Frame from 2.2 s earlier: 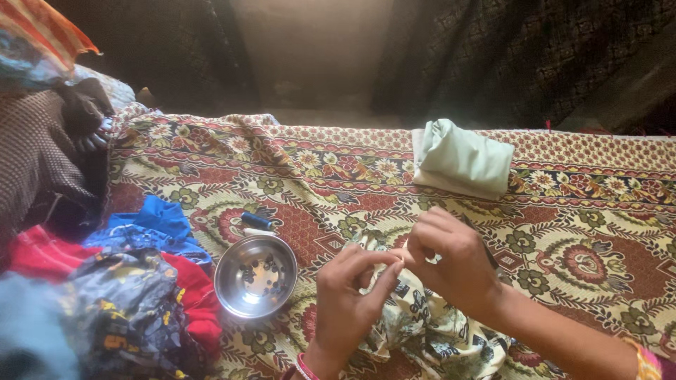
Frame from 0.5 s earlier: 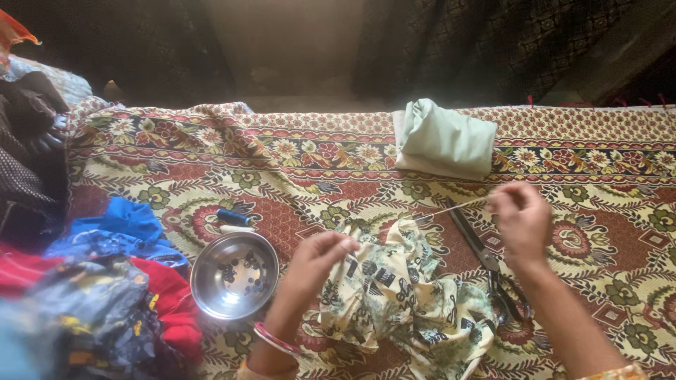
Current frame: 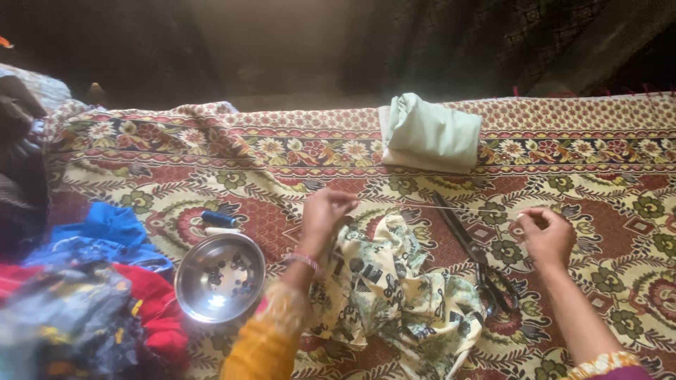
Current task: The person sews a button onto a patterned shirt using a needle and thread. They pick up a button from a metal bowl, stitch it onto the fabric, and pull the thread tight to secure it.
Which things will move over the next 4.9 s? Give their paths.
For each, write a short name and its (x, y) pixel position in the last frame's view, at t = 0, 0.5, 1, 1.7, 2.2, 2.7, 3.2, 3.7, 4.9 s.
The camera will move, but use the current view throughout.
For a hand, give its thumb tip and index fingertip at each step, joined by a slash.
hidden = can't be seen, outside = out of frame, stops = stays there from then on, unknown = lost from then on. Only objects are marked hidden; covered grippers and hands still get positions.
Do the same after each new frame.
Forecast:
cream and green patterned shirt: (391, 290) (391, 290) (378, 285) (386, 266) (381, 266) (386, 291) (355, 291) (349, 294) (349, 301)
needle with white thread: (433, 208) hidden hidden hidden hidden hidden hidden (441, 227) (441, 227)
left hand: (356, 204)/(356, 203) (331, 220)/(310, 204) (289, 288)/(300, 271) (336, 292)/(319, 289) (385, 343)/(379, 325) (299, 245)/(274, 227) (303, 257)/(299, 248) (336, 282)/(334, 275) (343, 280)/(347, 276)
right hand: (521, 217)/(521, 215) (481, 221)/(481, 218) (456, 224)/(451, 224) (440, 255)/(441, 245) (463, 359)/(446, 342) (416, 214)/(418, 195) (382, 237)/(385, 230) (345, 285)/(353, 272) (350, 283)/(350, 280)

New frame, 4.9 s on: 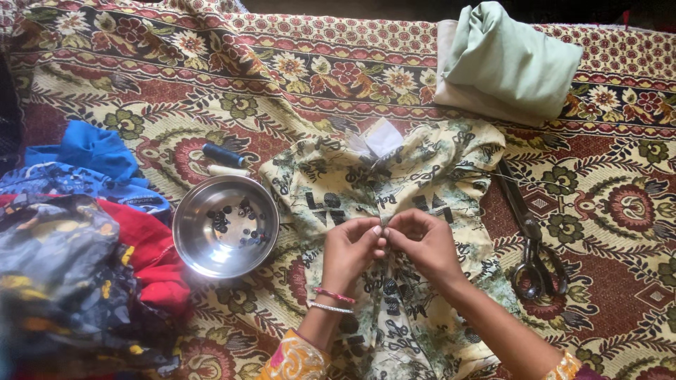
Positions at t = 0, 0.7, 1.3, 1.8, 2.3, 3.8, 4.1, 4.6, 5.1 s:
cream and green patterned shirt: (388, 253) (387, 255) (400, 246) (392, 239) (397, 228) stops
needle with white thread: (512, 179) (512, 179) (512, 179) (512, 179) (512, 179) (505, 168) (497, 171) (509, 266) (559, 229)
left hand: (379, 227)/(382, 222) (378, 224)/(369, 214) (387, 317)/(377, 291) (368, 327)/(370, 311) (371, 256)/(376, 247) (413, 252)/(414, 243) (445, 261)/(448, 256) (489, 210)/(503, 217) (518, 215)/(527, 228)
right hand: (388, 232)/(388, 228) (393, 225)/(389, 221) (380, 161)/(375, 137) (365, 135)/(372, 106) (388, 312)/(397, 310) (506, 177)/(510, 167) (501, 176)/(505, 175) (499, 288)/(493, 287) (546, 237)/(529, 223)

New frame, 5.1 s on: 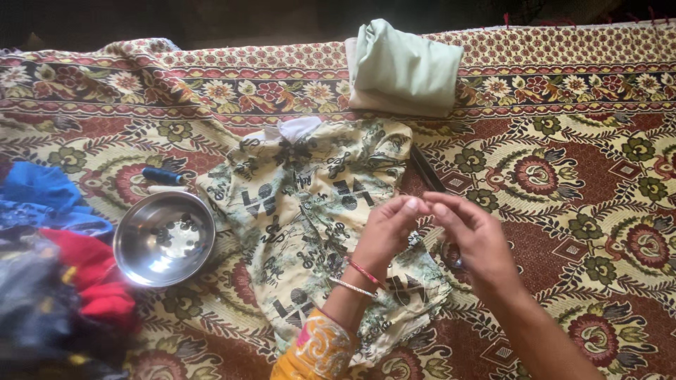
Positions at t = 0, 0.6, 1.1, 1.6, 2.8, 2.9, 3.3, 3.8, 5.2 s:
needle with white thread: (425, 205) (433, 245) (339, 256) (319, 267) (306, 271) (316, 243) hidden hidden (315, 268)
left hand: (415, 202)/(425, 213) (364, 287)/(372, 298) (353, 318)/(334, 292) (312, 279)/(307, 260) (318, 267)/(313, 236) (318, 267)/(313, 237) (317, 267)/(309, 237) (296, 205)/(288, 189) (346, 322)/(328, 294)
right hand: (436, 217)/(427, 208) (483, 162)/(479, 163) (350, 253)/(349, 254) (335, 272)/(335, 268) (329, 271)/(327, 267) (333, 243)/(332, 244) (286, 158)/(291, 154) (293, 155)/(299, 154) (331, 275)/(333, 263)

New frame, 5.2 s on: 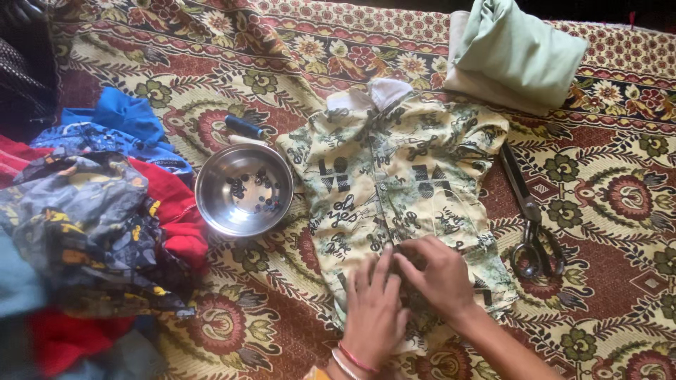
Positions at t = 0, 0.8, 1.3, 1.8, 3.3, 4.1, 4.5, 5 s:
needle with white thread: (396, 248) (400, 255) (400, 250) (399, 244) (295, 187) (284, 169) (293, 171) (301, 180)
left hand: (409, 308)/(397, 276) (385, 261)/(385, 236) (401, 316)/(383, 231) (393, 297)/(389, 238) (241, 193)/(244, 186) (245, 200)/(244, 198) (243, 197)/(243, 197) (271, 207)/(267, 202)
right hand: (399, 257)/(402, 246) (406, 269)/(402, 256) (421, 329)/(424, 316) (406, 261)/(405, 249) (318, 199)/(300, 188) (300, 176)/(286, 168) (312, 180)/(296, 171) (317, 188)/(304, 178)

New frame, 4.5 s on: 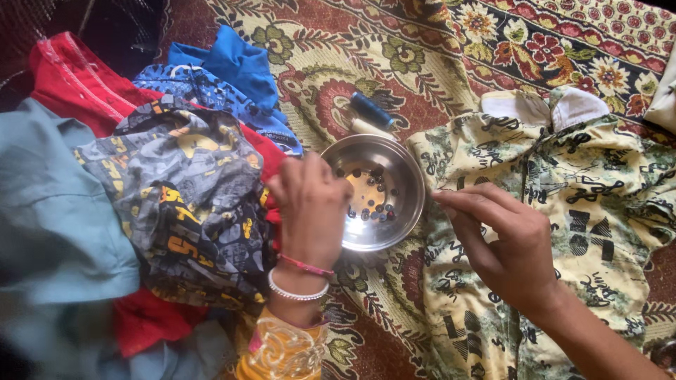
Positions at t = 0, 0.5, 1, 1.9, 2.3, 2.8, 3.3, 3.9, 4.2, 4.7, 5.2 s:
cream and green patterned shirt: (549, 232) (549, 232) (549, 232) (549, 232) (549, 232) (549, 232) (549, 232) (534, 258) (546, 265) (537, 258) (541, 259)
needle with white thread: (432, 193) (442, 207) (500, 282) (541, 299) (512, 312) (522, 302) (528, 305) (528, 292) (537, 306) (526, 302) (529, 302)
small dark button: hidden (380, 212) (492, 281) (500, 291) (493, 299) hidden hidden hidden hidden hidden hidden
left hand: (347, 198)/(348, 198) (377, 218)/(373, 210) (488, 294)/(490, 281) (498, 292)/(496, 290) (493, 291)/(492, 286) (526, 318)/(510, 300) (515, 316)/(514, 305) (524, 327)/(525, 312) (530, 326)/(530, 313) (533, 329)/(533, 314) (538, 332)/(540, 315)
right hand: (455, 211)/(439, 195) (461, 223)/(448, 207) (507, 297)/(509, 280) (542, 308)/(538, 302) (531, 333)/(520, 314) (532, 307)/(526, 304) (532, 311)/(526, 308) (531, 299)/(524, 297) (553, 318)/(544, 304) (542, 317)/(530, 303) (537, 315)/(531, 300)

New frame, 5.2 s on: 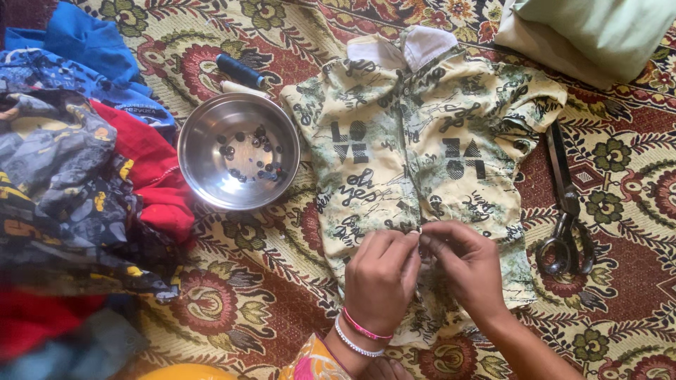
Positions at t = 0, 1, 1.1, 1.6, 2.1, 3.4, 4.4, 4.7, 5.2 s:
cream and green patterned shirt: (420, 188) (419, 189) (419, 189) (420, 189) (422, 192) (410, 206) (418, 188) stops
needle with white thread: (420, 231) (421, 231) (422, 231) (423, 230) (428, 230) (526, 252) (440, 212) (442, 211) (448, 208)
left hand: (415, 251)/(414, 235) (417, 251)/(416, 236) (418, 250)/(416, 236) (419, 250)/(417, 237) (423, 248)/(422, 232) (372, 191)/(369, 195) (424, 226)/(426, 218) (429, 227)/(432, 219) (431, 223)/(436, 222)
right hand: (428, 240)/(422, 229) (427, 241)/(421, 230) (428, 241)/(421, 230) (427, 239)/(423, 228) (427, 232)/(422, 225) (539, 236)/(534, 242) (458, 229)/(454, 205) (459, 228)/(454, 207) (476, 226)/(460, 202)

